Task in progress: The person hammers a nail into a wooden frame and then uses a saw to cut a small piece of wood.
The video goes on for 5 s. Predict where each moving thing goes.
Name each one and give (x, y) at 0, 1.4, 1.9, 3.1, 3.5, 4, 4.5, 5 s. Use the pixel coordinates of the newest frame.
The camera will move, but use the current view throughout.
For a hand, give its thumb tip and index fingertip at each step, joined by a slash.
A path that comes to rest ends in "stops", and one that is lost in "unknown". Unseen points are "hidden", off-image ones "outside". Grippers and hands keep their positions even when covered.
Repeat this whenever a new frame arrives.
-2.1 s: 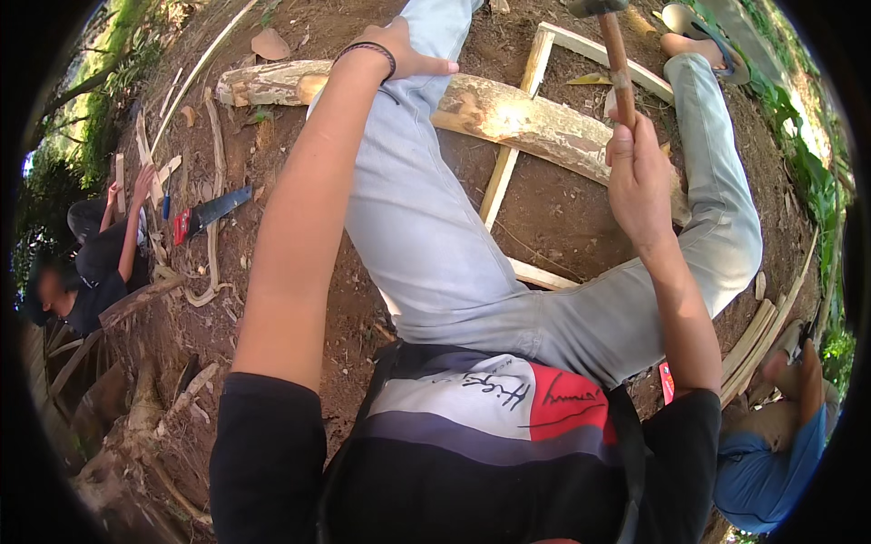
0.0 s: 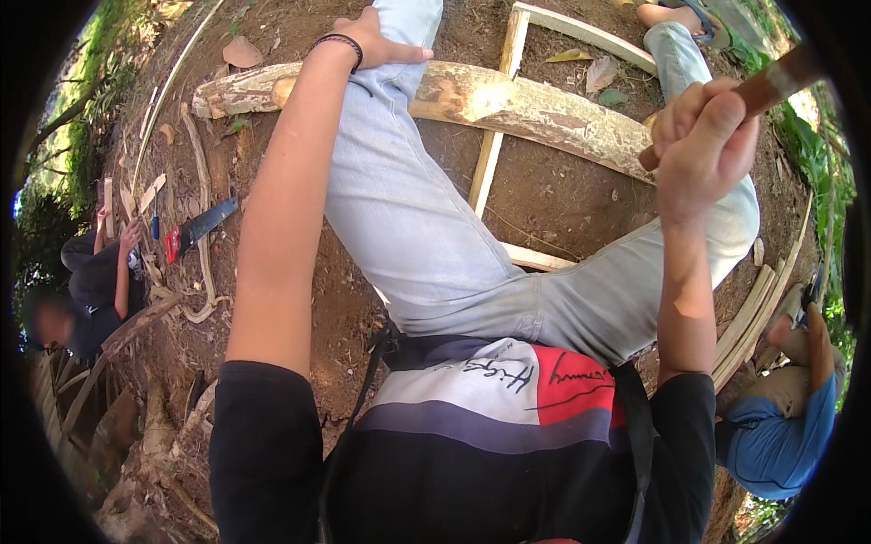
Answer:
wooden-handled hammer: (776, 82) (726, 80) (712, 84) (633, 86) (581, 108) (574, 96) (680, 119) (688, 322)
left hand: (427, 61)/(373, 13) (409, 53)/(368, 7) (425, 55)/(388, 10) (426, 59)/(382, 4) (431, 54)/(391, 5) (425, 47)/(388, 2) (412, 55)/(362, 11) (407, 39)/(367, 6)
right hand: (688, 94)/(666, 100) (682, 89)/(665, 86) (653, 100)/(633, 101) (607, 140)/(609, 150) (581, 152)/(577, 163) (584, 144)/(573, 159) (655, 158)/(645, 171) (662, 333)/(663, 336)

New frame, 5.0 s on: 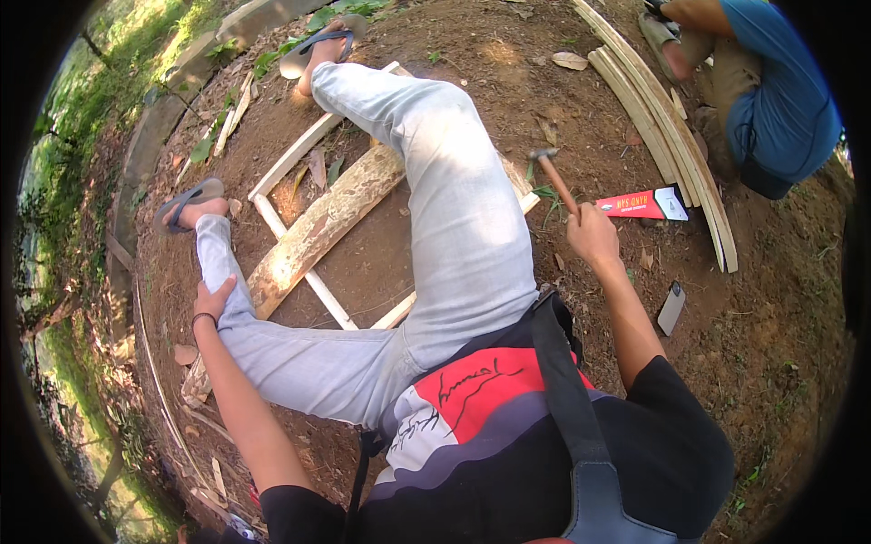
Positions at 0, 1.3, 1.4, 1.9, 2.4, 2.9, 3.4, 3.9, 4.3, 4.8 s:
wooden-handled hammer: (561, 188) (536, 189) stops
small metal nail: hidden hidden hidden hidden (558, 144) (387, 262) (357, 289) (286, 283) stops
left hand: (233, 279)/(206, 280) (220, 285)/(197, 288) (221, 283)/(198, 287) (220, 284)/(199, 288) (222, 281)/(200, 285) (378, 299)/(347, 269) (355, 296)/(345, 290) (280, 273)/(277, 278) (298, 265)/(289, 270) (296, 267)/(294, 273)
right hand: (573, 216)/(582, 215) (559, 165)/(558, 157) (560, 167)/(561, 161) (561, 167)/(566, 162) (570, 133)/(564, 137) (402, 254)/(408, 248) (367, 286)/(368, 277) (548, 179)/(554, 185) (549, 179)/(547, 185) (541, 201)/(542, 195)

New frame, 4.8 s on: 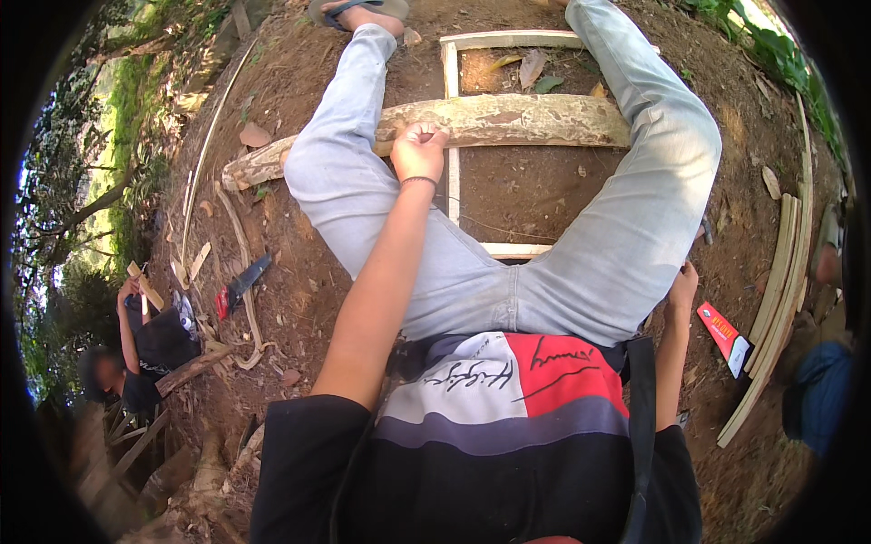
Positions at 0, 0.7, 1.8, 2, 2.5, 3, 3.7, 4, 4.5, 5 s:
wooden-handled hammer: (700, 234) (701, 234) (632, 155) (490, 155) (493, 148) (475, 158) (469, 147) (465, 151) (462, 139) (470, 145)
small metal nail: (427, 133) (430, 132) (431, 130) (441, 128) stops
right hand: (669, 260)/(672, 255) (658, 255)/(646, 249) (641, 208)/(628, 215) (541, 202)/(531, 218) (535, 192)/(531, 211) (524, 194)/(526, 209) (515, 184)/(525, 203) (512, 187)/(527, 204) (513, 181)/(523, 194) (516, 185)/(524, 203)

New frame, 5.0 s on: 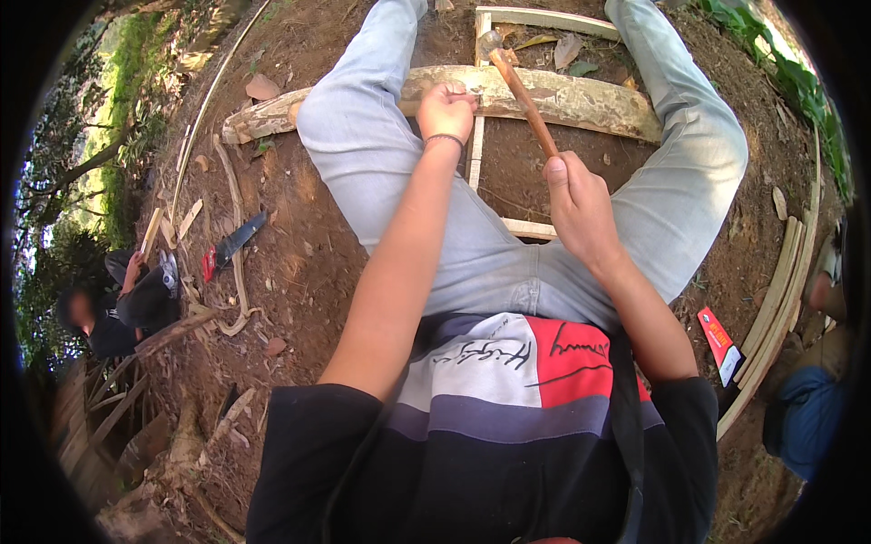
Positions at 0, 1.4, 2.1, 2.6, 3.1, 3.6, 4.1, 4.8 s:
wooden-handled hammer: (527, 105) (507, 123) (516, 120) (572, 95) (515, 123) (560, 75) (511, 127) (644, 99)
left hand: (462, 99)/(466, 91) (479, 101)/(473, 99) (351, 58)/(319, 55) (365, 58)/(334, 64) (358, 61)/(332, 62) stops
right hand: (551, 160)/(554, 180) (541, 167)/(551, 181) (549, 165)/(554, 182) (562, 159)/(560, 175) (541, 162)/(546, 180) (565, 140)/(561, 161) (533, 161)/(545, 184) (600, 160)/(573, 175)

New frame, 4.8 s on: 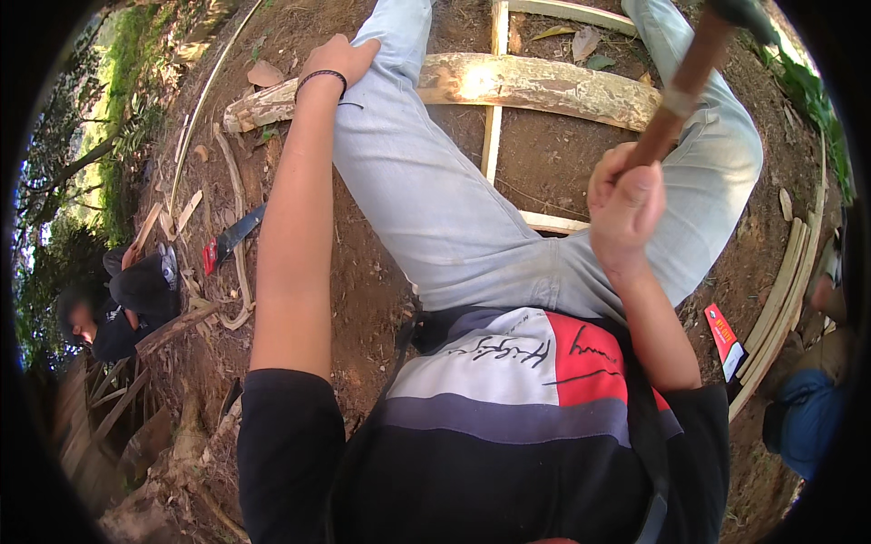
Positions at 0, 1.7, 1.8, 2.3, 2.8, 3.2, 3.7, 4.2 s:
wooden-handled hammer: (678, 103) (547, 105) (540, 99) (498, 126) (543, 111) (510, 128) (558, 69) (684, 67)
right hand: (635, 161)/(603, 173) (565, 158)/(566, 176) (560, 151)/(564, 170) (534, 180)/(544, 191) (565, 167)/(559, 183) (547, 172)/(550, 190) (572, 139)/(558, 167) (629, 132)/(597, 151)

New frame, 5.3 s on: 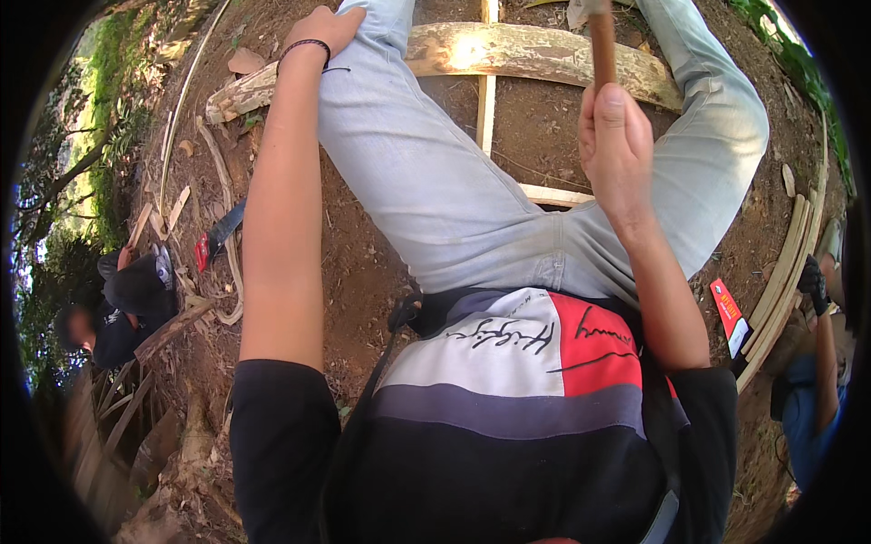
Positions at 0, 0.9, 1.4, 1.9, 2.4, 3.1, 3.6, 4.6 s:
wooden-handled hammer: (600, 20) (546, 28) (527, 109) (616, 61) (619, 60) (626, 61) (633, 61) (645, 61)
left hand: (357, 18)/(326, 20) (359, 18)/(326, 19) (362, 17)/(327, 20) (446, 37)/(426, 24) (519, 97)/(513, 74) (532, 84)/(509, 94) (543, 57)/(532, 60) (523, 74)/(524, 62)
right hand: (593, 95)/(578, 131) (566, 123)/(572, 148) (559, 145)/(569, 169) (609, 96)/(602, 122) (614, 93)/(607, 118) (616, 94)/(611, 115) (618, 94)/(615, 115) (621, 96)/(621, 116)

